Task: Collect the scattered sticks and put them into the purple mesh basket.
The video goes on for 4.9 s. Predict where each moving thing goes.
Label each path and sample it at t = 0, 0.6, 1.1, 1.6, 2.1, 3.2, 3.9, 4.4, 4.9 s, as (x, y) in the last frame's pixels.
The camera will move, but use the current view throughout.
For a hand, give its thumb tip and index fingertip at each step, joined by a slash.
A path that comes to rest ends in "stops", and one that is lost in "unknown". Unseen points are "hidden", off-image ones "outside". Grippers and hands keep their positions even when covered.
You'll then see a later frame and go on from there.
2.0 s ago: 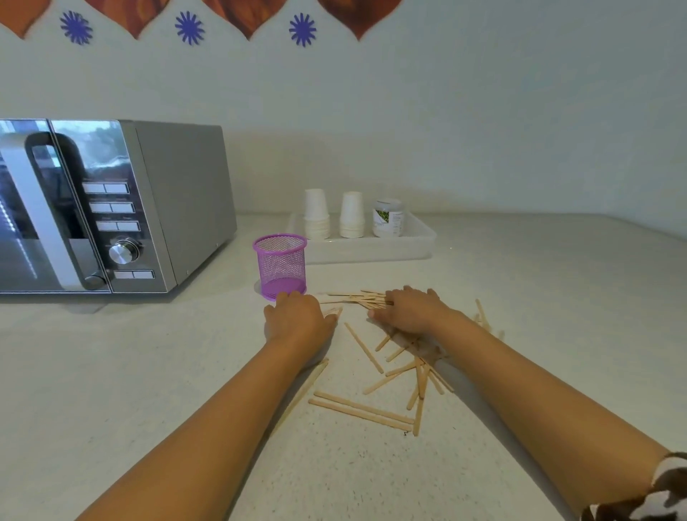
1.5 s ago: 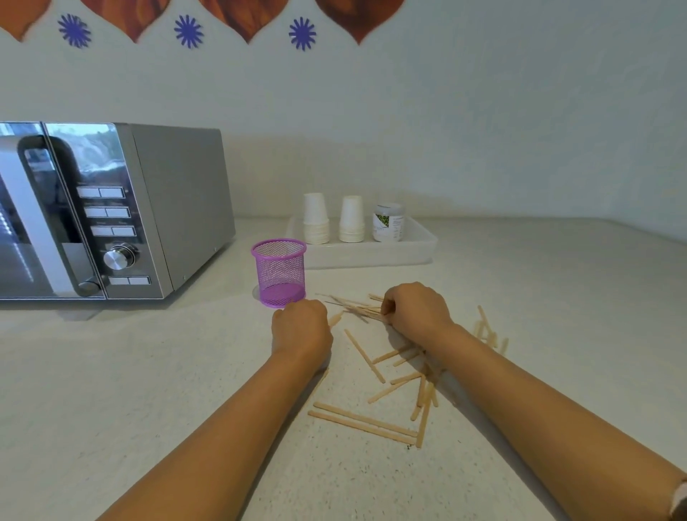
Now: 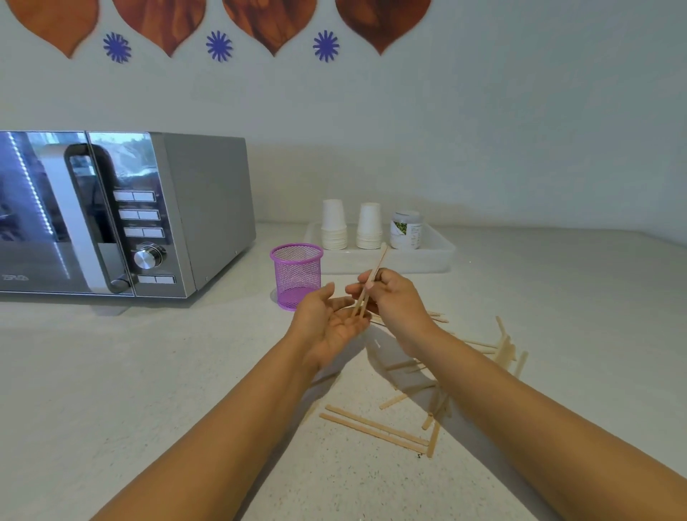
small bunch of wooden sticks: (369, 281) (305, 221) (292, 275) stops
bunch of wooden sticks: hidden hidden hidden hidden (385, 321) (424, 267) (479, 270) (479, 268) (485, 261)
large bunch of wooden sticks: hidden hidden hidden hidden (353, 322) (346, 306) (424, 333) (438, 316) (369, 245)
left hand: (339, 287)/(362, 301) (252, 282)/(259, 282) (290, 289)/(294, 289) (335, 334)/(327, 327) (334, 338)/(327, 320) (330, 312)/(337, 308) (434, 342)/(429, 333) (427, 320)/(428, 321) (362, 239)/(381, 238)
right hand: (370, 283)/(358, 280) (303, 222)/(298, 229) (337, 235)/(337, 230) (395, 332)/(399, 326) (410, 320)/(404, 328) (429, 277)/(425, 280) (481, 279)/(468, 274) (481, 282)/(470, 274) (479, 268)/(471, 260)

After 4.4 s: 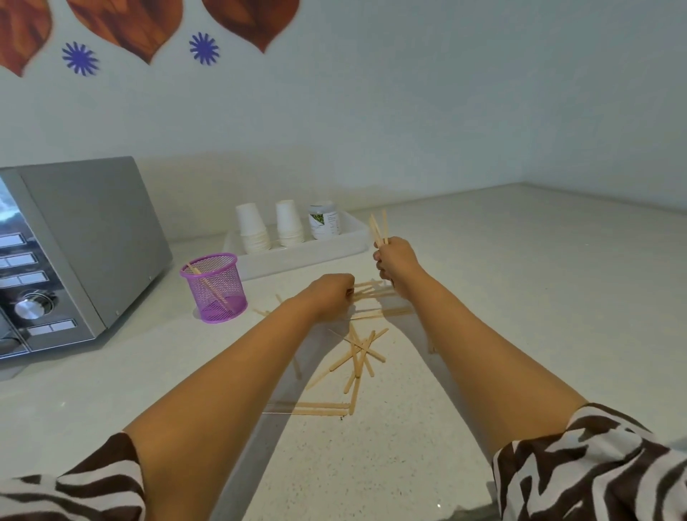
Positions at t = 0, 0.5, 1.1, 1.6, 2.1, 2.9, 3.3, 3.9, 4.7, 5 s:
bunch of wooden sticks: (381, 242) (382, 235) (282, 225) (217, 242) (219, 286) hidden hidden hidden hidden hidden
large bunch of wooden sticks: (352, 292) (272, 242) (177, 210) (204, 249) (216, 284) stops
wooden stick: hidden hidden hidden hidden (279, 295) (288, 297) (304, 281) (213, 266) hidden hidden
left hand: (345, 298)/(344, 299) (267, 237)/(283, 233) (170, 208)/(175, 193) (202, 232)/(201, 229) (199, 237)/(203, 226) (186, 228)/(195, 221) (167, 236)/(173, 226) (153, 254)/(161, 241) (281, 354)/(251, 323) (303, 383)/(256, 337)
right hand: (385, 254)/(374, 249) (380, 242)/(368, 236) (285, 215)/(273, 214) (213, 236)/(218, 240) (217, 242)/(218, 234) (297, 293)/(305, 293) (296, 267)/(302, 274) (215, 237)/(222, 235) (391, 296)/(416, 285) (347, 309)/(371, 290)

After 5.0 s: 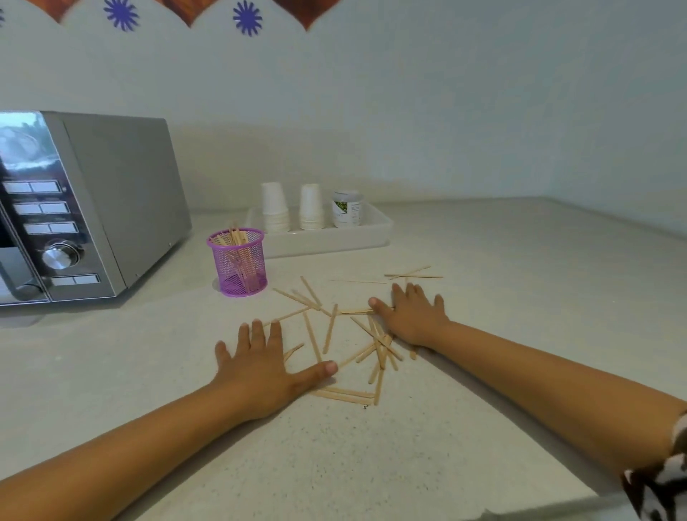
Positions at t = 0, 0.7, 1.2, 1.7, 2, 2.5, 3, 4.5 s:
small bunch of wooden sticks: hidden (397, 316) (368, 313) (378, 312) (397, 285) (430, 278) (410, 293) (422, 267)
small bunch of wooden sticks: hidden hidden (336, 316) (343, 309) (350, 314) (348, 315) (347, 315) (318, 260)
left hand: (330, 368)/(278, 316) (345, 325)/(308, 325) (319, 322)/(308, 322) (325, 304)/(327, 294) (343, 313)/(346, 306) (341, 311)/(344, 310) (339, 311)/(343, 308) (315, 263)/(322, 253)
right hand: (371, 301)/(394, 285) (378, 293)/(395, 302) (384, 322)/(379, 317) (394, 308)/(378, 302) (404, 284)/(389, 279) (427, 266)/(413, 264) (392, 306)/(405, 309) (422, 258)/(406, 265)

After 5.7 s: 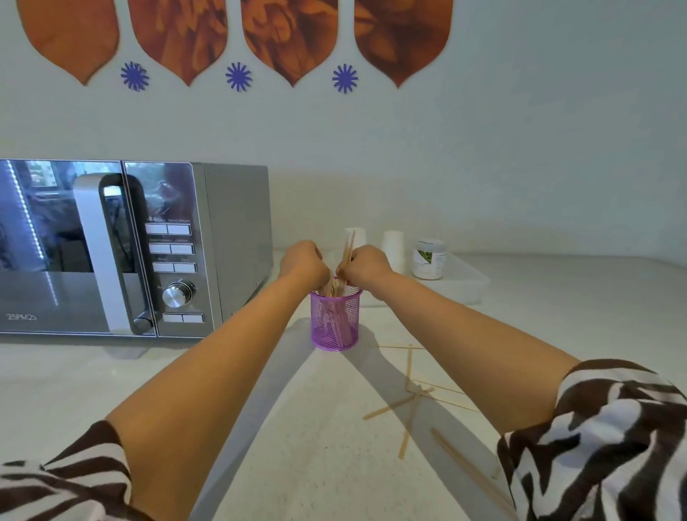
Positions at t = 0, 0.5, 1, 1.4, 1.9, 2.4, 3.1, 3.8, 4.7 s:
small bunch of wooden sticks: (346, 266) (335, 310) hidden hidden hidden hidden hidden hidden hidden
small bunch of wooden sticks: (327, 290) (331, 310) hidden hidden hidden hidden hidden hidden hidden
bunch of wooden sticks: hidden hidden hidden hidden hidden (474, 397) (513, 349) (513, 403) (518, 370)
bunch of wooden sticks: hidden hidden (391, 395) (391, 395) (397, 388) (397, 387) (397, 390) (401, 387) (399, 353)
left hand: (317, 279)/(320, 266) (311, 266)/(315, 256) (359, 294)/(364, 286) (417, 361)/(400, 352) (409, 401)/(385, 380) (397, 396)/(387, 377) (400, 399)/(390, 379) (404, 399)/(399, 380) (405, 362)/(410, 365)
right hand: (338, 271)/(342, 274) (352, 271)/(351, 267) (417, 293)/(414, 292) (489, 347)/(481, 344) (455, 376)/(458, 360) (484, 381)/(459, 372) (517, 356)/(507, 364) (503, 419)/(524, 417) (522, 371)/(528, 388)

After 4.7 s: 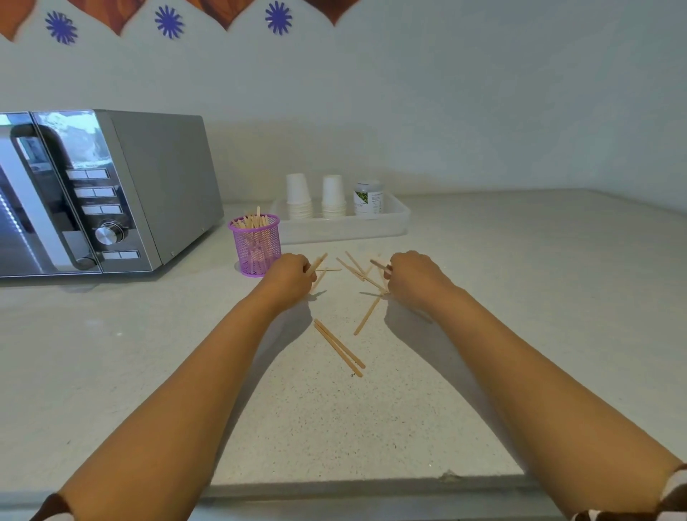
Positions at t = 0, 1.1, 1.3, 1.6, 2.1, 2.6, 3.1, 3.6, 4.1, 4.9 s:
bunch of wooden sticks: (392, 273) (403, 264) (402, 265) (402, 265) (397, 270) (417, 276) (403, 284) (392, 234) (301, 182) (260, 241)
bunch of wooden sticks: (308, 272) (316, 295) (316, 298) (316, 298) (324, 306) (324, 305) (305, 269) (245, 226) (227, 182) (254, 241)
left hand: (304, 275)/(311, 278) (322, 305)/(317, 306) (321, 307)/(314, 308) (321, 306)/(315, 308) (323, 308)/(321, 304) (323, 309)/(315, 308) (303, 272)/(306, 277) (248, 228)/(259, 216) (224, 169)/(233, 165) (242, 185)/(246, 177)
right hand: (396, 274)/(398, 286) (401, 260)/(405, 275) (400, 263)/(402, 277) (398, 263)/(398, 278) (393, 265)/(392, 280) (397, 291)/(422, 290) (407, 282)/(410, 292) (386, 231)/(376, 232) (294, 178)/(278, 183) (262, 197)/(276, 192)

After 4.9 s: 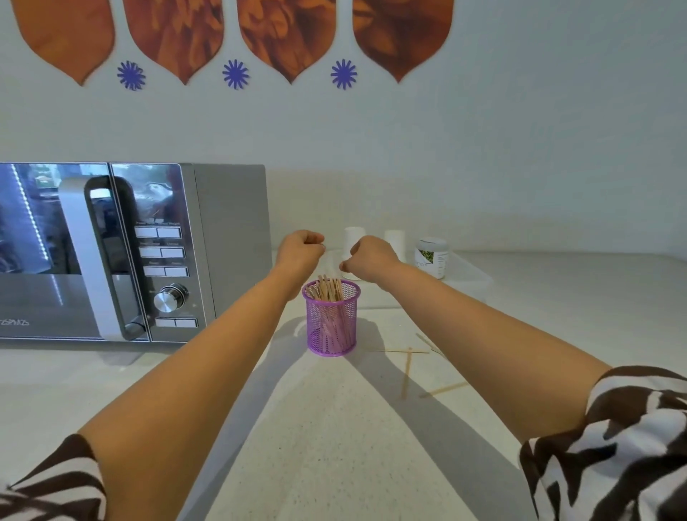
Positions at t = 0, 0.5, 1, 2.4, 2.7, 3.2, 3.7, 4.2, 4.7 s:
few wooden sticks: (399, 351) (399, 351) hidden (400, 328) (394, 343) (387, 350) (402, 344) (401, 327) (434, 344)
few wooden sticks: hidden (506, 369) (506, 369) (492, 362) (492, 362) (499, 331) (489, 340) (477, 379) (473, 379)
left hand: (320, 248)/(322, 237) (382, 268)/(397, 260) (418, 346)/(420, 329) (393, 323)/(394, 322) (403, 366)/(391, 353) (391, 360)/(389, 353) (392, 347)/(392, 338) (390, 320)/(412, 324) (437, 349)/(437, 343)
right hand: (342, 262)/(354, 256) (421, 275)/(420, 273) (506, 347)/(497, 339) (491, 370)/(485, 367) (488, 364)/(481, 361) (501, 342)/(488, 326) (487, 333)/(475, 349) (447, 386)/(446, 383) (472, 383)/(465, 371)

